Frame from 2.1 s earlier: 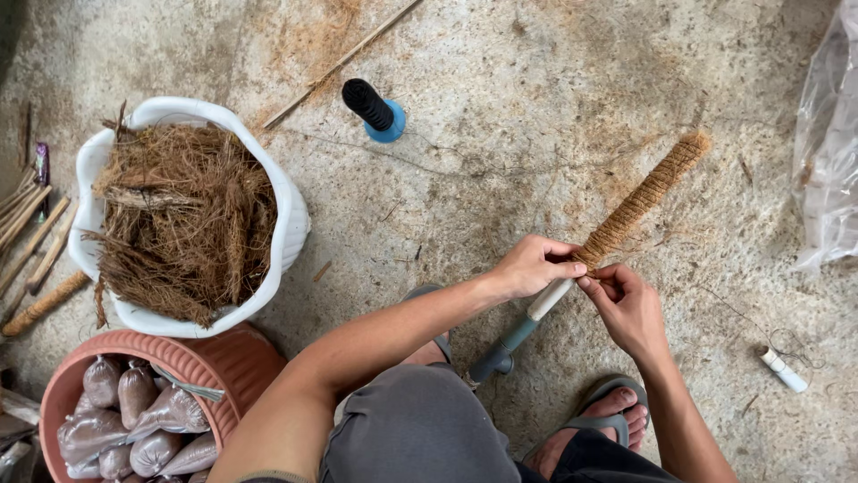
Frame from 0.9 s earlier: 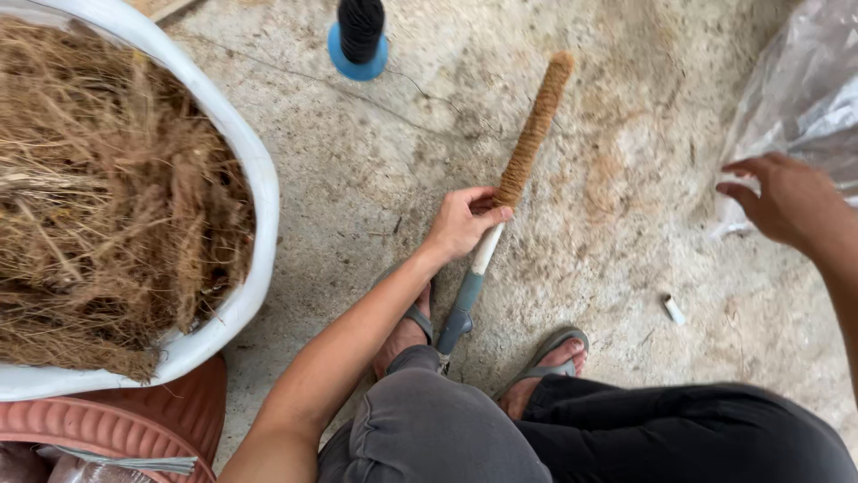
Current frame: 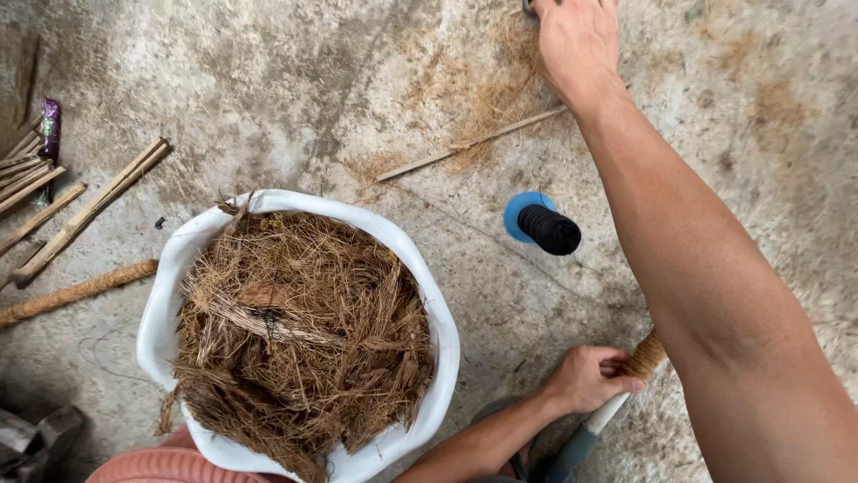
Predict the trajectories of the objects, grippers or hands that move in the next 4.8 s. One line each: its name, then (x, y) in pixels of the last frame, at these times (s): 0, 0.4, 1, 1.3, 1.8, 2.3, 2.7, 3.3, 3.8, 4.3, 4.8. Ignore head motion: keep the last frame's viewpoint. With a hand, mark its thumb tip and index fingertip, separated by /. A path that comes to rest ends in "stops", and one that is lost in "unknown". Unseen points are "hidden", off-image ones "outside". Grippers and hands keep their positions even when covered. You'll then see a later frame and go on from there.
coir-wrapped plastic pipe pole: (641, 362) (642, 369) (641, 352) (650, 364) (654, 370) (654, 362) (660, 363) stops
scissors with dark gray handles: (530, 7) (648, 92) outside (742, 480) (729, 478) (725, 476) (741, 454) (731, 442) (730, 432) (751, 396) (766, 380)
left hand: (640, 388)/(631, 365) (647, 383)/(639, 361) (647, 361)/(644, 340) (657, 377)/(652, 352) (663, 379)/(655, 352) (660, 381)/(653, 351) (665, 384)/(658, 356) (670, 389)/(664, 360) (676, 392)/(669, 362) (674, 393)/(669, 363) (669, 389)/(663, 359)
right hand: (562, 29)/(540, 4) (672, 112)/(676, 108) outside outside/(766, 482) outside/(751, 474) outside/(749, 476) outside/(717, 453) (721, 470)/(699, 453) (731, 463)/(694, 438) (752, 422)/(710, 409) (771, 400)/(729, 395)

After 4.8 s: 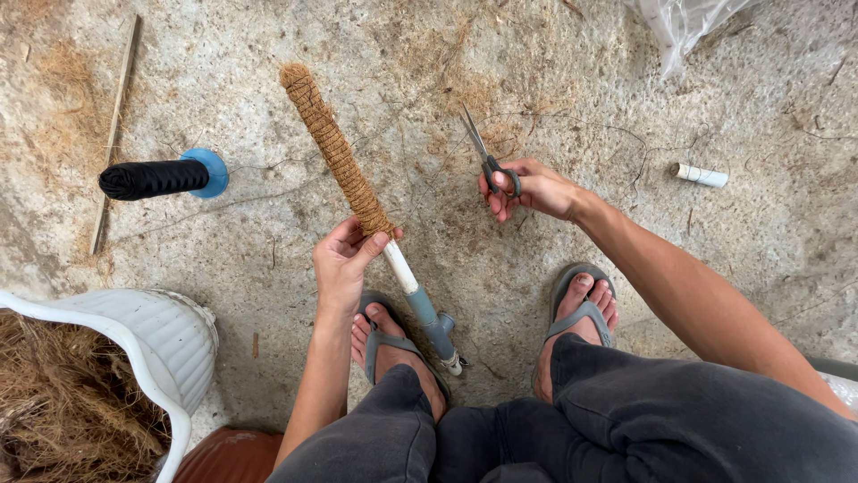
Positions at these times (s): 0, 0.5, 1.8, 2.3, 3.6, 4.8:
coir-wrapped plastic pipe pole: (374, 221) (373, 223) (375, 227) (376, 229) (359, 234) (358, 230)
scissors with dark gray handles: (488, 161) (498, 161) (487, 160) (485, 174) (521, 238) (518, 237)
left hand: (384, 235)/(380, 214) (383, 235)/(378, 215) (383, 236)/(379, 217) (385, 235)/(380, 216) (364, 239)/(363, 221) (365, 239)/(363, 221)
right hand: (494, 175)/(486, 194) (501, 179)/(488, 198) (484, 181)/(482, 196) (473, 206)/(486, 205) (506, 280)/(537, 253) (504, 270)/(499, 258)

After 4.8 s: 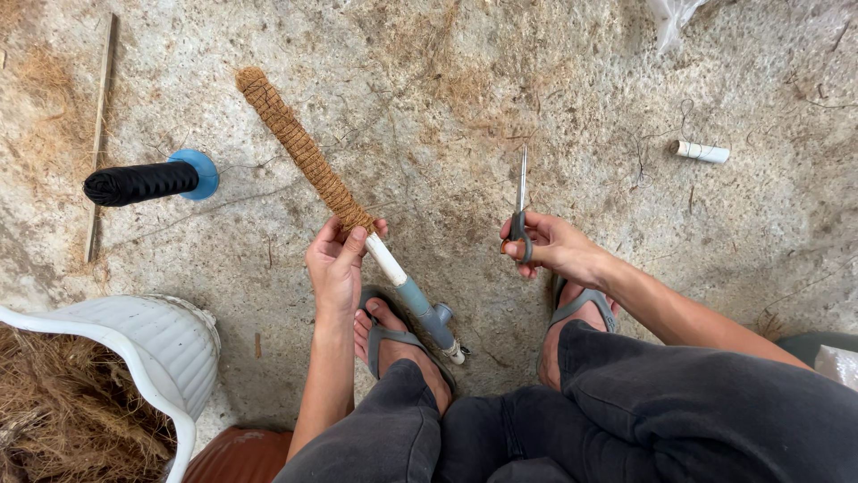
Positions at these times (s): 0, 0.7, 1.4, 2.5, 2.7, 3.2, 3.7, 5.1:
coir-wrapped plastic pipe pole: (354, 219) (355, 218) (355, 221) (348, 228) (350, 227) (357, 222) (378, 215) (405, 204)
scissors with dark gray handles: (519, 215) (515, 244) (563, 263) (497, 274) stops
left hand: (361, 228)/(359, 209) (363, 230)/(361, 211) (364, 235)/(363, 216) (362, 248)/(364, 227) (365, 249)/(366, 227) (367, 238)/(365, 221) (385, 234)/(382, 218) (421, 236)/(407, 220)
right hand: (506, 250)/(501, 237) (531, 241)/(503, 275) (558, 281)/(564, 295) (536, 277)/(522, 263) (503, 221)/(498, 197) (674, 146)/(655, 183) (738, 108)/(722, 160) (517, 198)/(516, 199)

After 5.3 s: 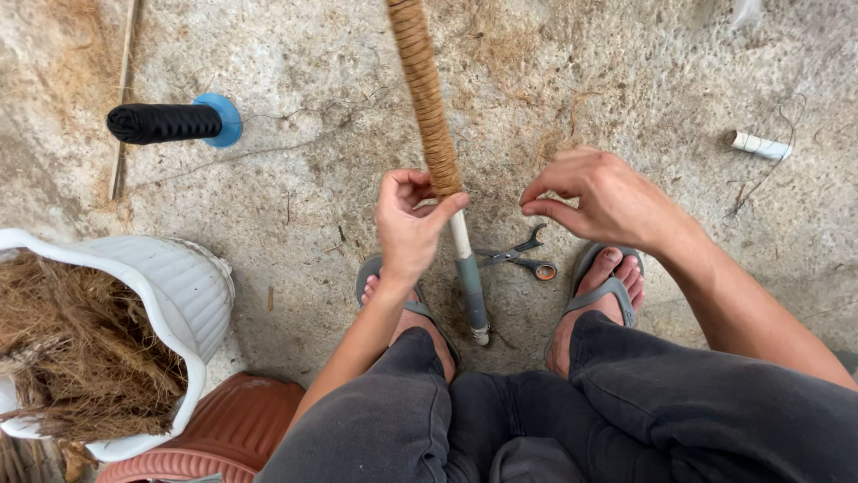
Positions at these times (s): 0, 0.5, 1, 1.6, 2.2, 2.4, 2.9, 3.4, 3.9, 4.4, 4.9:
coir-wrapped plastic pipe pole: (441, 164) (485, 154) (499, 158) (515, 175) (492, 168) (462, 183) (449, 185) (444, 187) (443, 189) (454, 134) (452, 165)
left hand: (461, 198)/(431, 182) (483, 199)/(473, 182) (473, 192)/(481, 183) (477, 197)/(491, 198) (460, 186)/(473, 185) (439, 188)/(454, 184) (435, 186)/(445, 188) (426, 190)/(436, 188) (427, 182)/(436, 181) (441, 151)/(447, 148) (444, 182)/(453, 178)
right hand: (530, 206)/(529, 202) (474, 221)/(469, 207) (522, 179)/(510, 185) (487, 185)/(471, 187) (517, 178)/(508, 172) (502, 190)/(488, 179) (449, 185)/(435, 170) (463, 200)/(455, 191) (463, 200)/(455, 192) (471, 160)/(463, 151) (464, 189)/(459, 176)

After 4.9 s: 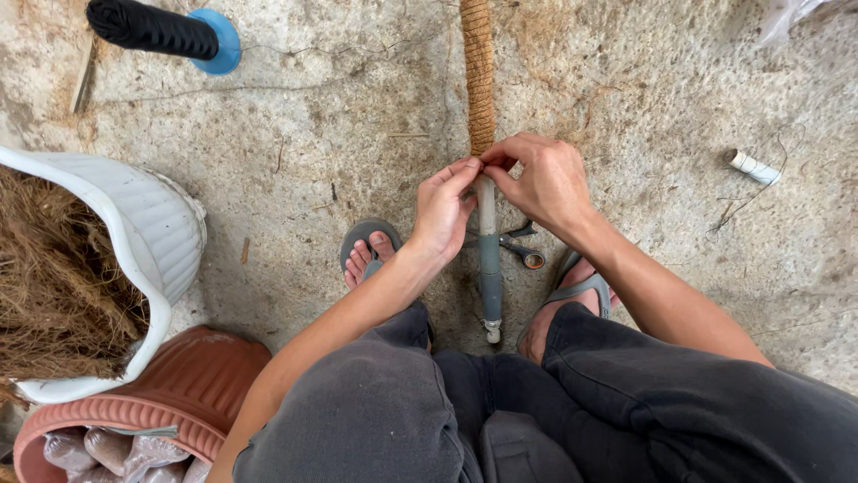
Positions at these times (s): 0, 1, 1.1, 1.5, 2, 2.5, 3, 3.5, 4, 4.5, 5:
left hand: (469, 163)/(478, 161) (474, 168)/(469, 162) (481, 168)/(482, 156) (486, 167)/(485, 156) (484, 168)/(482, 161) (480, 163)/(477, 161) (487, 167)/(483, 162) (483, 154)/(484, 147) stops

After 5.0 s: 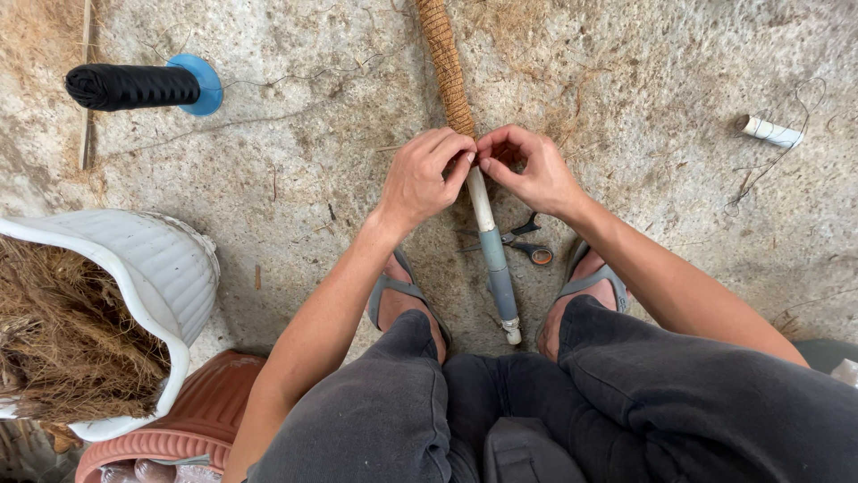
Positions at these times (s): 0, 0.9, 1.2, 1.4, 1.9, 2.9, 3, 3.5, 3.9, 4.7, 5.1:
right hand: (484, 163)/(483, 148) (488, 154)/(489, 150) (489, 160)/(492, 154) (490, 155)/(493, 152) (487, 153)/(487, 150) (489, 156)/(489, 150) (491, 160)/(492, 151) (477, 166)/(482, 160) (480, 162)/(481, 158) (481, 175)/(485, 170) (475, 172)/(486, 158)

